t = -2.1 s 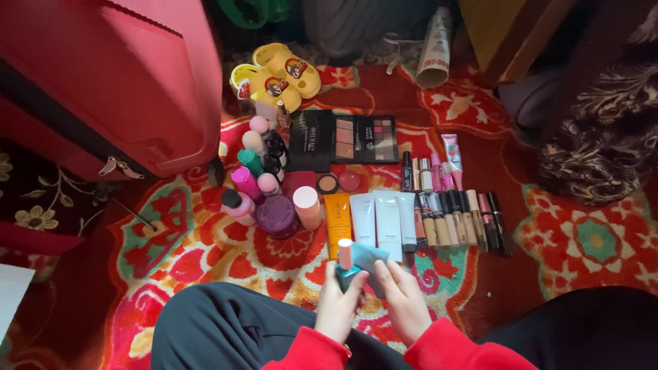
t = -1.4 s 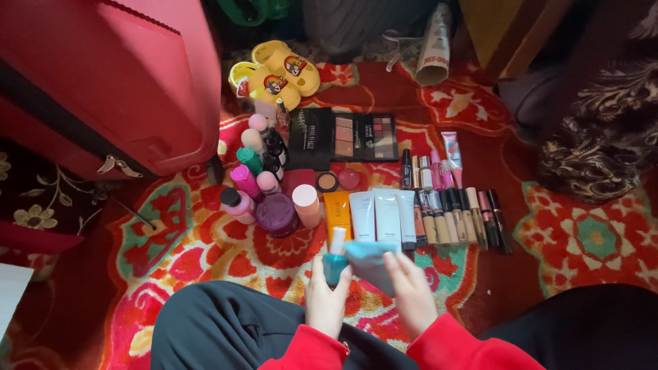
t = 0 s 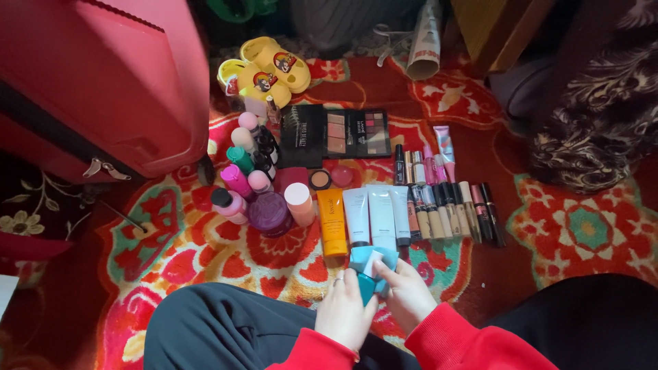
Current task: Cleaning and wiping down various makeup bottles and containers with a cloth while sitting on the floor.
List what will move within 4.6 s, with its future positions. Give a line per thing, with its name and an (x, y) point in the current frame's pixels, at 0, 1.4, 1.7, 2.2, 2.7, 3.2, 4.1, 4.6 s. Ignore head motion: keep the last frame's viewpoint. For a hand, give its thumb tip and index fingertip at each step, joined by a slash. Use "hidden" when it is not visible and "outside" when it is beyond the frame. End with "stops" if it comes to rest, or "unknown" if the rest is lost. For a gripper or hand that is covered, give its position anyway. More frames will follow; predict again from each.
teal square bottle with pale cap: (368, 280) (375, 272) (351, 271) (332, 249) (319, 250) (320, 274) (329, 263) (332, 280)
light blue cloth: (372, 261) (372, 256) (373, 255) (349, 260) (340, 268) (341, 268) (343, 259) (350, 255)
left hand: (375, 295)/(353, 274) (371, 280)/(368, 289) (357, 287)/(341, 267) (347, 265)/(347, 244) (332, 263)/(326, 243) (323, 262)/(332, 259) (311, 258)/(323, 256) (325, 264)/(332, 260)
right hand: (375, 257)/(363, 253) (387, 247)/(367, 249) (383, 247)/(365, 245) (350, 251)/(338, 236) (365, 292)/(329, 273) (378, 292)/(334, 263) (377, 284)/(340, 254) (363, 284)/(331, 265)

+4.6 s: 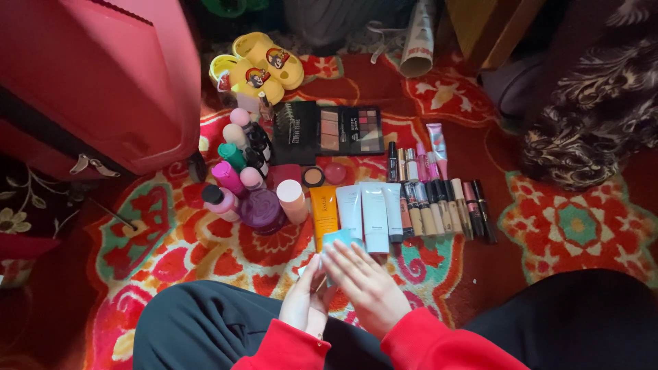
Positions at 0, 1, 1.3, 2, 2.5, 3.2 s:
teal square bottle with pale cap: (323, 273) (322, 276) (333, 260) (326, 257) (334, 260) (321, 250)
light blue cloth: (340, 249) (338, 246) (376, 237) (344, 256) (342, 246) (350, 260)
left hand: (316, 258)/(323, 254) (315, 257)/(324, 280) (314, 249)/(326, 277) (313, 249)/(313, 278) (325, 253)/(343, 245) (320, 254)/(309, 240)
right hand: (353, 277)/(322, 258) (340, 280)/(319, 260) (393, 256)/(378, 224) (357, 268)/(338, 245) (355, 275)/(339, 241) (362, 272)/(349, 239)

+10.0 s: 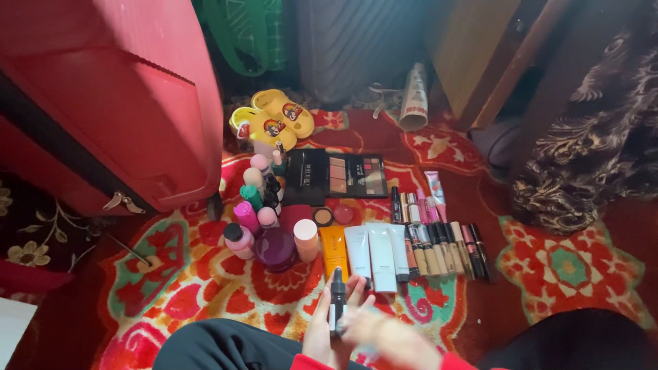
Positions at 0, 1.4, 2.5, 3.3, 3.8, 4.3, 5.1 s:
light blue cloth: (360, 327) (368, 286) (423, 274) (345, 322) (363, 306) (417, 277) (406, 279)
dark dropper bottle with white label: (337, 305) (363, 325) (351, 310) (348, 347) (351, 337) (355, 322) (349, 320)
left hand: (324, 290)/(340, 275) (358, 297)/(362, 283) (351, 288)/(366, 275) (321, 301)/(352, 298) (344, 299)/(346, 277) (355, 296)/(371, 287) (342, 295)/(359, 288)
right hand: (343, 335)/(337, 333) (373, 276)/(355, 285) (439, 266)/(422, 255) (360, 339)/(339, 320) (349, 333)/(332, 318) (422, 276)/(400, 261) (417, 279)/(396, 267)

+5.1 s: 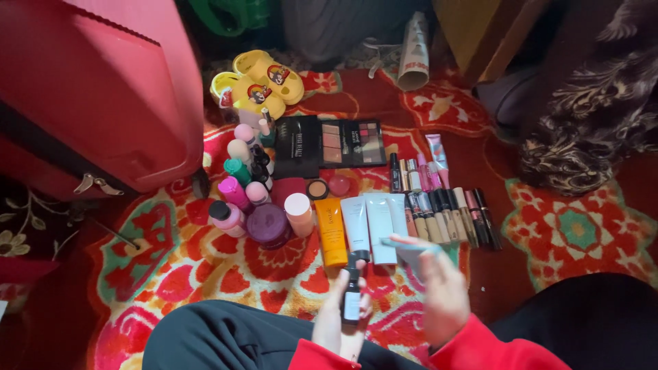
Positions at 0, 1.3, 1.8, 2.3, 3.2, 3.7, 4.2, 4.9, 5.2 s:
light blue cloth: (411, 255) (357, 321) (371, 287) (408, 264) (402, 270) (398, 269) (399, 271) (384, 277) (389, 286)
dark dropper bottle with white label: (352, 297) (342, 287) (366, 299) (352, 284) (373, 288) (351, 274) (369, 278) (365, 288) (367, 292)
left hand: (343, 272)/(361, 263) (302, 274)/(331, 250) (343, 270)/(366, 259) (349, 267)/(347, 251) (381, 292)/(367, 289) (358, 284)/(348, 275) (355, 286)/(366, 267) (369, 299)/(360, 296) (363, 305)/(357, 298)
right hand: (424, 254)/(400, 242) (359, 334)/(342, 335) (377, 287)/(357, 273) (426, 242)/(403, 241) (421, 250)/(400, 250) (423, 252)/(404, 249) (419, 254)/(390, 251) (383, 267)/(371, 259) (381, 269)/(386, 278)

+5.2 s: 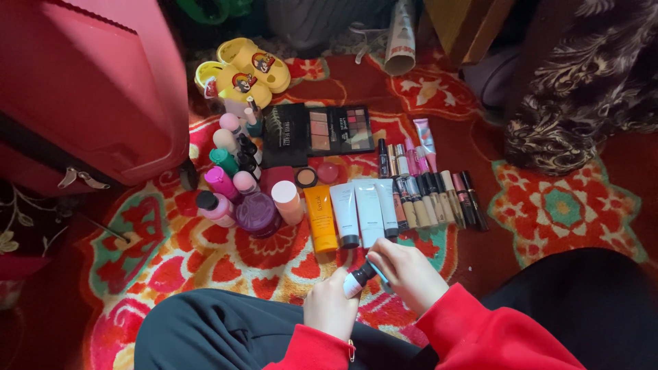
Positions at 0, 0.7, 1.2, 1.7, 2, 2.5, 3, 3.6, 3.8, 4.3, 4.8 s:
light blue cloth: (378, 271) (394, 256) (395, 248) (368, 256) (347, 295) (348, 269) (380, 247) (406, 227) (367, 256) (385, 247) (379, 255)
dark dropper bottle with white label: (358, 279) (370, 273) (359, 255) (354, 255) (324, 258) (331, 255) (342, 244) (335, 247) (341, 254) (353, 249) (349, 249)
left hand: (355, 291)/(348, 285) (351, 289)/(351, 278) (347, 258)/(362, 260) (363, 272)/(362, 250) (321, 262)/(324, 251) (337, 261)/(334, 246) (324, 254)/(331, 247) (318, 257)/(329, 246) (327, 258)/(336, 249) (340, 259)/(337, 247) (343, 260)/(338, 247)
right hand: (370, 256)/(376, 264) (398, 238)/(397, 253) (407, 221)/(383, 233) (370, 271)/(358, 233) (364, 300)/(334, 277) (365, 274)/(331, 255) (396, 257)/(374, 231) (426, 249)/(400, 212) (380, 263)/(358, 246) (395, 251)/(383, 224) (401, 271)/(371, 238)

